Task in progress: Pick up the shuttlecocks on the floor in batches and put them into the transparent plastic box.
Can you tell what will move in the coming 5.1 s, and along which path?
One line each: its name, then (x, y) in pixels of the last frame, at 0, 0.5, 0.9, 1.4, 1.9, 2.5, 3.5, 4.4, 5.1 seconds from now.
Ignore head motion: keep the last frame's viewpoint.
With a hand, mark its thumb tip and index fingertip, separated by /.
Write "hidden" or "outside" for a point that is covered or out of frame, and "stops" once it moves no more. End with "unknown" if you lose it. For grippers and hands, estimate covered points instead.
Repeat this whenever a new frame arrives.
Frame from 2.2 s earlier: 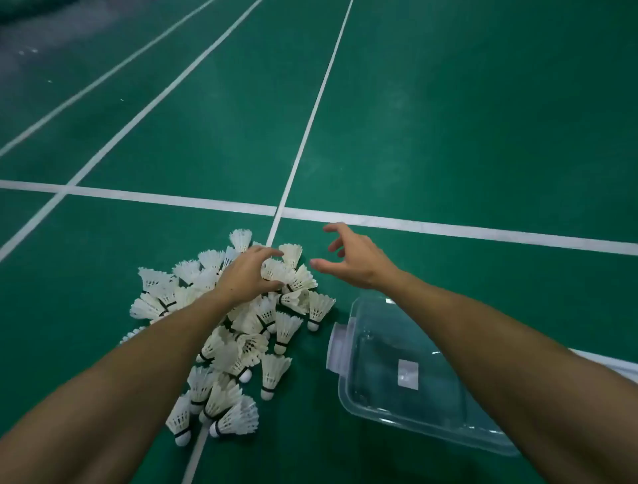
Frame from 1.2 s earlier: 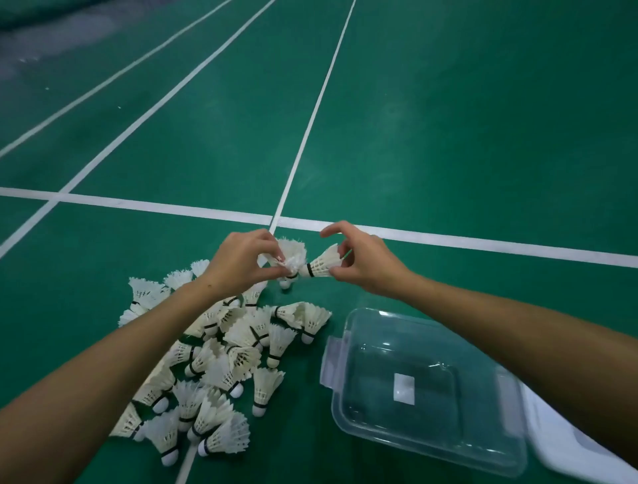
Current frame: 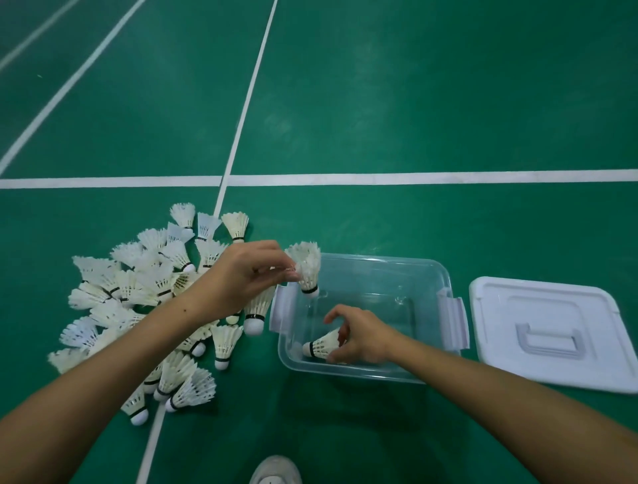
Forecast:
white feather shuttlecock: (305, 265) (344, 296) (365, 303) (349, 346) stops
white feather shuttlecock: (258, 307) (297, 308) (310, 307) (307, 311) (338, 317) (378, 323) (359, 343) (365, 351) (365, 351)
white feather shuttlecock: (237, 300) (237, 300) (237, 300) (237, 300) (237, 300) (237, 300) (237, 300) (237, 300) (250, 300)
left hand: (299, 272)/(295, 277) (347, 295)/(347, 290) (354, 290)/(360, 260) (350, 286)/(349, 265) (375, 260)/(371, 255) (395, 303)/(383, 277) (354, 357)/(355, 321) (230, 286)/(231, 257) (261, 281)/(263, 244)
right hand: (326, 361)/(326, 322) (361, 303)/(358, 281) (380, 308)/(382, 307) (364, 352)/(369, 351) (365, 322)/(363, 295) (388, 319)/(387, 302) (368, 359)/(367, 321) (252, 242)/(251, 222) (273, 272)/(266, 241)

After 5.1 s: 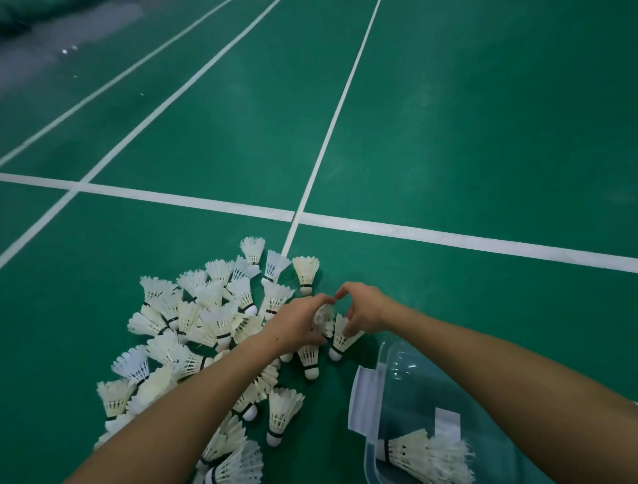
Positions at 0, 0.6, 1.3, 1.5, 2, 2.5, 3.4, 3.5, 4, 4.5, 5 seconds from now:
white feather shuttlecock: (344, 337) (489, 341) (543, 458) (533, 461) (531, 463) (504, 466) (483, 466) (478, 475) (474, 469) stops
white feather shuttlecock: (323, 318) (427, 327) (463, 432) (467, 441) (467, 439) (456, 436) (457, 440) (459, 445) (483, 426) (543, 439) (546, 447)
white feather shuttlecock: (309, 359) (374, 390) (402, 447) (405, 453) (405, 457) (390, 453) (393, 460) (393, 463) (408, 464) (413, 467) (416, 470)
left hand: (327, 342)/(334, 298) (430, 365)/(445, 285) (459, 466)/(475, 416) (462, 476)/(480, 428) (462, 468)/(485, 436) (448, 461)/(472, 430) (452, 467)/(476, 429) (455, 472)/(478, 434) (484, 465)/(496, 391) outside/(491, 406) (484, 478)/(482, 416)
right hand: (343, 336)/(338, 296) (505, 350)/(507, 297) (548, 461)/(552, 403) (540, 468)/(535, 401) (540, 473)/(535, 407) (524, 476)/(508, 412) (502, 472)/(486, 423) outside/(483, 433) (503, 462)/(508, 406) (552, 454)/(557, 420) (550, 452)/(561, 407)

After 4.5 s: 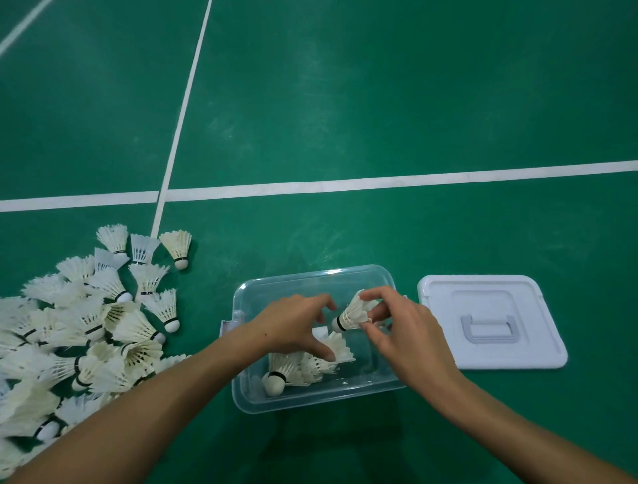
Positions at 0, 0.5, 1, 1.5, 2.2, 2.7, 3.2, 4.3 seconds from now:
white feather shuttlecock: (353, 313) (357, 318) (336, 349) (340, 359) stops
white feather shuttlecock: (280, 372) (289, 375) (278, 378) (290, 364) (364, 333) (358, 320) (345, 341) (354, 361)
left hand: (337, 360)/(338, 308) (337, 360)/(337, 318) (333, 369)/(341, 322) (344, 342)/(346, 282) (358, 368)/(345, 316) (344, 359)/(336, 325) (342, 368)/(335, 333) (286, 318)/(277, 288)
right hand: (361, 321)/(361, 298) (363, 321)/(365, 288) (350, 351)/(340, 322) (339, 344)/(336, 308) (375, 335)/(374, 326) (373, 321)/(371, 315) (367, 347)/(356, 341) (317, 339)/(310, 290)

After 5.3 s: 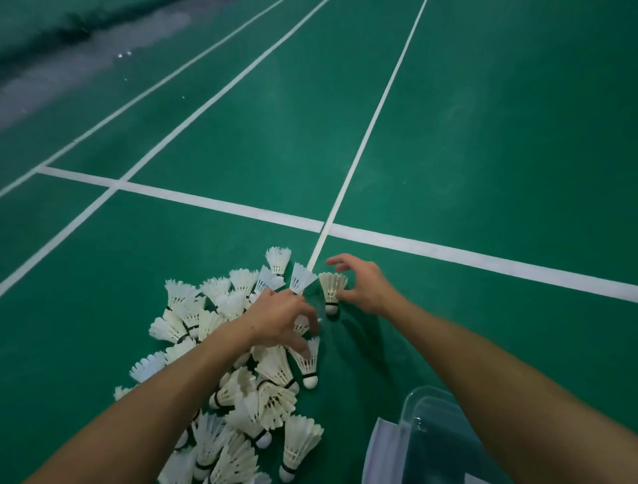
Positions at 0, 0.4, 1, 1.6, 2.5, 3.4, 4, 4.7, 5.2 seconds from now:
cream feather shuttlecock: (332, 291) (361, 289) outside (429, 469) (433, 481) stops
white feather shuttlecock: (308, 361) (328, 346) (425, 350) (444, 385) outside outside hidden hidden hidden
white feather shuttlecock: (302, 322) (305, 346) (395, 362) (405, 394) (517, 461) (494, 451) outside outside outside
left hand: (314, 358)/(314, 330) (324, 343)/(318, 337) (393, 345)/(391, 330) (406, 377)/(403, 360) (534, 476)/(570, 430) (494, 460)/(508, 410) outside/(574, 464) outside/(475, 437) outside/(474, 445)
right hand: (339, 296)/(328, 265) (369, 297)/(361, 264) outside outside/(429, 438) outside/(573, 436) outside/(474, 454) outside outside/(556, 461) outside/(489, 446)

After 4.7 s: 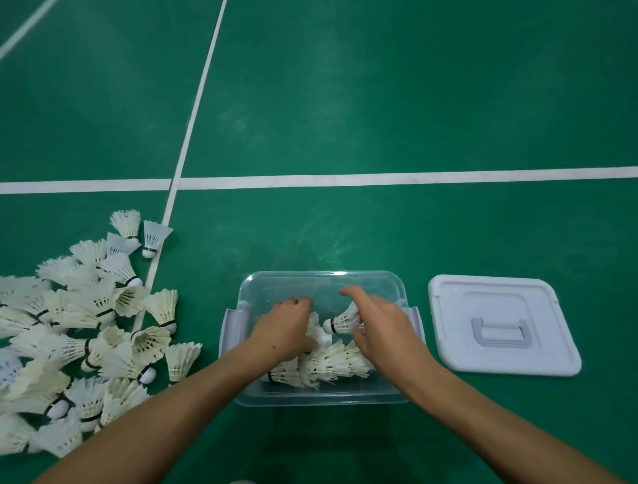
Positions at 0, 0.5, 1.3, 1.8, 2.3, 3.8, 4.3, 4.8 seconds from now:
white feather shuttlecock: (344, 319) (320, 323) (315, 329) (315, 329) hidden hidden hidden hidden
cream feather shuttlecock: (162, 308) (162, 308) (162, 308) (162, 308) (159, 312) (363, 304) (348, 313) (329, 324)
white feather shuttlecock: hidden hidden hidden hidden hidden (326, 337) (315, 346) (318, 344)
left hand: (315, 341)/(311, 301) (309, 339)/(311, 306) (174, 297)/(160, 262) (130, 362)/(127, 327) (142, 349)/(119, 334) (327, 336)/(342, 302) (318, 341)/(322, 320) (320, 325)/(320, 307)
right hand: (360, 326)/(340, 286) (331, 340)/(314, 299) (254, 298)/(244, 266) (146, 296)/(140, 273) (167, 305)/(143, 284) (367, 308)/(369, 275) (353, 317)/(349, 284) (341, 327)/(328, 300)

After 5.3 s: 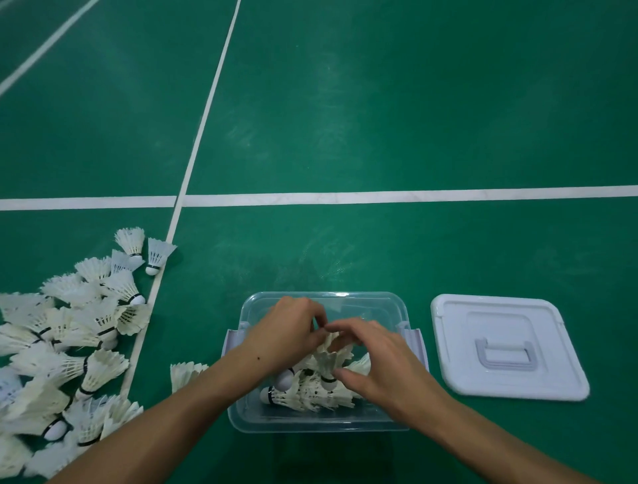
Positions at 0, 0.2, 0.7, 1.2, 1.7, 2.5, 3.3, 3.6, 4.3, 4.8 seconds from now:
cream feather shuttlecock: (336, 351) (338, 352) (364, 335) (350, 333) (340, 340) hidden (341, 340) (341, 340) hidden hidden
white feather shuttlecock: (328, 369) (331, 369) (351, 341) (336, 339) (331, 343) hidden (317, 341) (317, 341) hidden hidden
white feather shuttlecock: (292, 373) (300, 368) hidden hidden hidden (311, 346) (278, 366) (274, 367) (225, 393) hidden
left hand: (326, 324)/(326, 326) (342, 315)/(332, 320) (350, 349)/(342, 311) (334, 342)/(331, 313) (332, 346)/(334, 317) (364, 313)/(345, 256) (225, 263)/(226, 257) (205, 283)/(208, 277) (76, 411)/(69, 390) (132, 468)/(137, 409)
right hand: (334, 369)/(324, 327) (338, 363)/(331, 319) (367, 336)/(357, 310) (353, 336)/(344, 309) (356, 344)/(343, 319) (330, 343)/(332, 303) (289, 376)/(292, 371) (280, 386)/(286, 377) (193, 358)/(192, 340) (136, 392)/(135, 369)

